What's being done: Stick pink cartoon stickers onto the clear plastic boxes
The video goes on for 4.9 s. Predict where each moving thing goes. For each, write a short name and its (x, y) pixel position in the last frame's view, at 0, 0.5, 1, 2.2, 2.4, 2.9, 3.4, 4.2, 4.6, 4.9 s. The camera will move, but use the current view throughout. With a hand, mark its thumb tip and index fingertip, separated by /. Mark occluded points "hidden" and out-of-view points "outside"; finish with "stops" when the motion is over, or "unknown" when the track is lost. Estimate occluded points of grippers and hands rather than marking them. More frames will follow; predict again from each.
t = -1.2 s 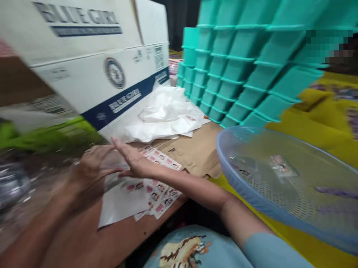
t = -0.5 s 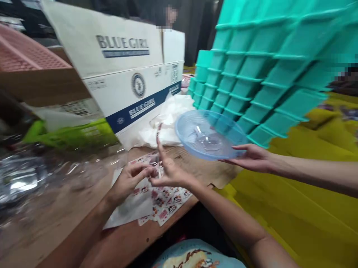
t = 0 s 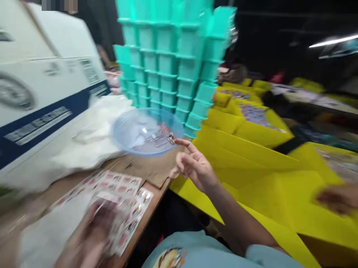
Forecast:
clear plastic box: (104, 212) (115, 200) (111, 198) (110, 203) (113, 200) (118, 197) hidden hidden hidden hidden
pink cartoon sticker: (168, 135) (119, 197) (116, 197) (113, 199) (114, 197) (119, 194) hidden hidden hidden hidden
pink cartoon sticker: (78, 224) (78, 224) (78, 224) (78, 224) (78, 224) (78, 224) (77, 219) (77, 212) (90, 203) (119, 158)
nearly empty white sticker backing sheet: (50, 237) (50, 237) (50, 237) (50, 237) (50, 237) (50, 237) outside (67, 231) (81, 221) (91, 209)
left hand: (104, 208)/(105, 198) (114, 205)/(111, 196) (113, 202)/(111, 193) (106, 201)/(107, 199) (106, 200)/(108, 199) (111, 197)/(111, 194) outside (71, 223)/(79, 217) (92, 213)/(104, 206) (87, 202)/(89, 194)
right hand: (177, 159)/(173, 140) (143, 213)/(131, 194) (137, 208)/(128, 192) (128, 212)/(126, 195) (128, 210)/(126, 186) (131, 188)/(126, 174) unknown

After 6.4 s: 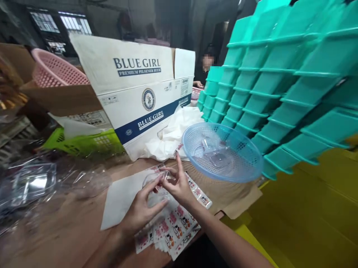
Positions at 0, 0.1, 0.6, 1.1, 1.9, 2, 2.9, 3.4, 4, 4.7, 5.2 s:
clear plastic box: (157, 183) (159, 181) (157, 188) (157, 194) (160, 195) (159, 194) (164, 191) stops
pink cartoon sticker: (178, 150) (180, 150) (162, 191) (162, 196) (162, 195) (162, 195) (165, 195) stops
left hand: (160, 191)/(166, 179) (156, 182)/(164, 176) (161, 192)/(159, 184) (162, 197)/(164, 187) (163, 197)/(165, 187) (163, 198)/(164, 186) (160, 198)/(163, 193) (152, 186)/(162, 189) (153, 188)/(161, 189) (153, 188)/(161, 187) (153, 188)/(162, 185)
right hand: (160, 178)/(176, 152) (165, 182)/(178, 154) (180, 218)/(169, 193) (177, 212)/(166, 196) (173, 207)/(164, 195) (172, 206)/(163, 196) (170, 207)/(165, 197) (167, 208)/(165, 198) (169, 209)/(167, 198) (167, 207)/(166, 197) (166, 205)/(166, 196)

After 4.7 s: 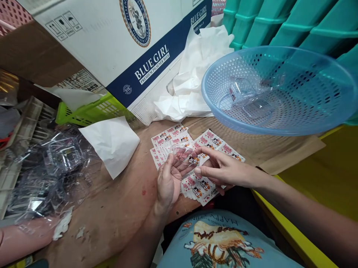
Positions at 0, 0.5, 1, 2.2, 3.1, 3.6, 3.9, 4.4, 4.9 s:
clear plastic box: (184, 159) (184, 157) (184, 157) (291, 107) hidden hidden hidden hidden hidden
nearly empty white sticker backing sheet: (111, 144) (111, 144) (111, 144) (109, 144) (199, 49) hidden hidden hidden hidden
partly used pink sticker sheet: (214, 150) (214, 150) (214, 150) (214, 150) (214, 150) (214, 150) (207, 161) (181, 173) (174, 167)
left hand: (173, 153)/(182, 151) (173, 153)/(183, 149) (172, 152)/(183, 151) (139, 158)/(111, 144) (218, 45)/(221, 49) (138, 142)/(140, 129) (168, 193)/(164, 172) (154, 176)/(153, 168) (160, 168)/(162, 162)
right hand: (193, 174)/(190, 161) (192, 173)/(189, 160) (192, 171)/(190, 161) (261, 129)/(260, 101) (223, 39)/(216, 51) (194, 95)/(186, 92) (194, 163)/(178, 148) (169, 165)/(171, 159) (163, 165)/(161, 162)

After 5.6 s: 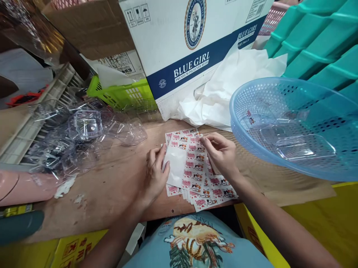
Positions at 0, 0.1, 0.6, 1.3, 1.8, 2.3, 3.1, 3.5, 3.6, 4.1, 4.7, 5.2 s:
clear plastic box: (133, 133) (133, 133) (133, 133) (153, 135) (173, 153) (182, 160) (183, 161) (181, 161) (181, 160) (181, 160) (180, 162) (188, 160)
pink cartoon sticker: (197, 138) (194, 142) (187, 149) (157, 86) (187, 125) (188, 163) (187, 162) (187, 163) (188, 163) (188, 161) (187, 161) (191, 164)
partly used pink sticker sheet: (185, 161) (184, 162) (143, 159) stops
left hand: (178, 161)/(174, 151) (180, 158)/(181, 149) (176, 158)/(179, 153) (152, 149)/(144, 114) (170, 157)/(175, 152) (191, 168)/(192, 160) (189, 167)/(190, 158) (190, 168)/(189, 159) (190, 168)/(189, 159) (189, 167)/(189, 159) (184, 159)/(185, 159) (191, 161)/(192, 161)
right hand: (199, 140)/(198, 146) (193, 147)/(191, 149) (198, 144)/(199, 148) (155, 149)/(166, 108) (200, 173)/(195, 132) (217, 189)/(195, 160) (210, 183)/(194, 159) (207, 183)/(193, 159) (207, 183)/(193, 159) (205, 184)/(192, 158) (197, 188)/(193, 157) (195, 178)/(202, 149)

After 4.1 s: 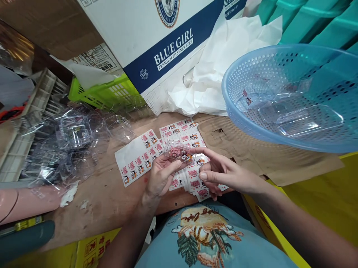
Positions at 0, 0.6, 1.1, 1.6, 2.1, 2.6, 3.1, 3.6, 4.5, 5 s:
clear plastic box: (178, 154) (178, 156) (185, 153) (275, 115) hidden hidden hidden hidden hidden hidden
clear plastic box: (121, 129) (121, 129) (121, 129) (121, 129) (121, 129) (121, 129) (121, 129) (121, 129) (134, 127) (134, 129)
pink cartoon sticker: hidden hidden hidden hidden hidden (156, 147) (176, 125) (163, 145) (120, 107) (121, 102)
partly used pink sticker sheet: (138, 156) (138, 156) (138, 156) (151, 164) (163, 172) (169, 176) (156, 171) (152, 173) stops
left hand: (183, 161)/(183, 153) (177, 154)/(179, 153) (184, 155)/(186, 154) (167, 168)/(160, 152) (153, 161)/(153, 154) (160, 151)/(164, 149) (167, 151)/(170, 134) (169, 163)/(170, 143) (120, 131)/(119, 129) (117, 127)/(116, 130)
right hand: (199, 177)/(187, 151) (193, 181)/(188, 150) (192, 171)/(195, 140) (245, 128)/(250, 98) (162, 150)/(160, 147) (157, 149)/(159, 152) (180, 125)/(180, 130) (166, 145)/(153, 129) (133, 143)/(126, 110) (126, 143)/(123, 106)

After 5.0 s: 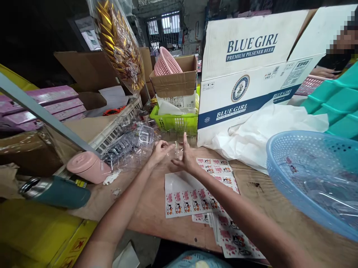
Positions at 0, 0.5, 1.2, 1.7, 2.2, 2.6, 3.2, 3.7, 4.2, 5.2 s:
clear plastic box: (175, 150) (210, 169) (219, 182) (220, 181) (220, 181) (219, 180) (220, 181) (248, 195) outside hidden
pink cartoon sticker: (185, 130) (211, 126) (226, 184) (224, 184) (221, 185) (222, 183) (220, 184) (238, 199) hidden hidden
partly used pink sticker sheet: (189, 194) (189, 194) (189, 194) (189, 194) (189, 194) (189, 194) (189, 194) (189, 194) (189, 224) (192, 195)
left hand: (173, 144)/(169, 146) (206, 165)/(211, 172) (221, 188)/(223, 182) (221, 188)/(223, 182) (220, 188)/(222, 183) (221, 188)/(222, 183) (218, 182)/(219, 184) (232, 194)/(233, 192) (196, 176)/(194, 177) (209, 180)/(206, 171)
right hand: (173, 158)/(186, 133) (211, 175)/(219, 137) (256, 220)/(233, 190) (250, 218)/(230, 191) (244, 212)/(228, 189) (242, 209)/(228, 187) (230, 207)/(224, 187) (241, 208)/(252, 176) (249, 182)/(254, 161) (220, 183)/(213, 171)

